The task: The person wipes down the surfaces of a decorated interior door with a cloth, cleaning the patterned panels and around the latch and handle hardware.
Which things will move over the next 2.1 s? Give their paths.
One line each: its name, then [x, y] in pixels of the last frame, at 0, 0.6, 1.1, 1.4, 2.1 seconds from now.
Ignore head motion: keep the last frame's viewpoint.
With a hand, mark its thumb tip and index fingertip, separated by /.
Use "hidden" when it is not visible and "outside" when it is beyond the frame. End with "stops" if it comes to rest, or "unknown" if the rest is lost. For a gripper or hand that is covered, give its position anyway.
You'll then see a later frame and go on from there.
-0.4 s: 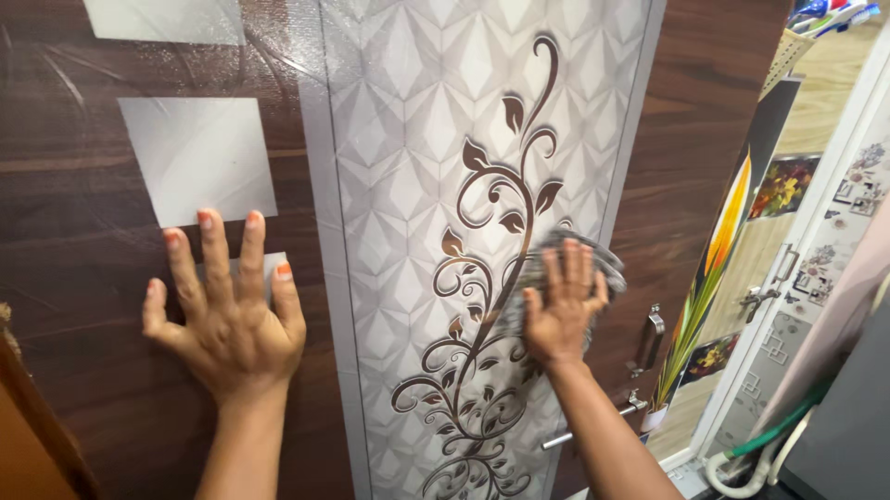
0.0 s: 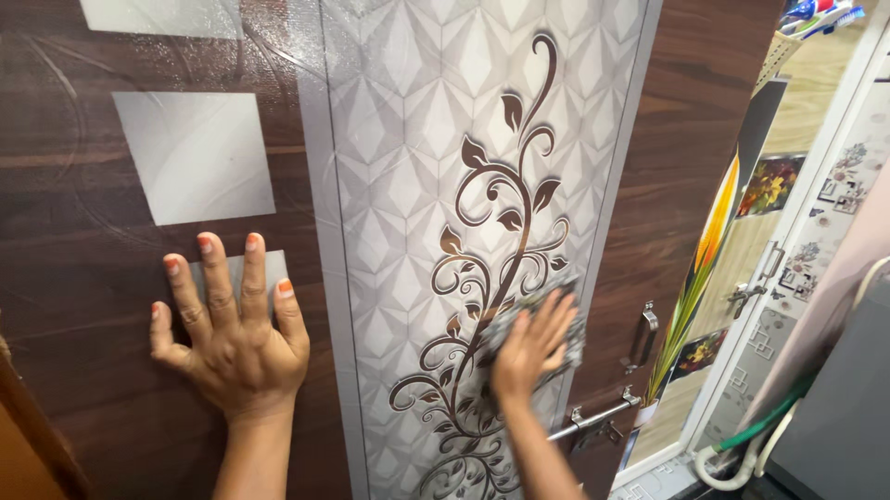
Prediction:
grey patterned cleaning cloth: [530, 340] [384, 408] [408, 396] [483, 369] [502, 397]
right hand: [523, 317]/[557, 292] [345, 428]/[362, 379] [375, 413]/[368, 383] [463, 370]/[477, 334] [491, 377]/[530, 350]

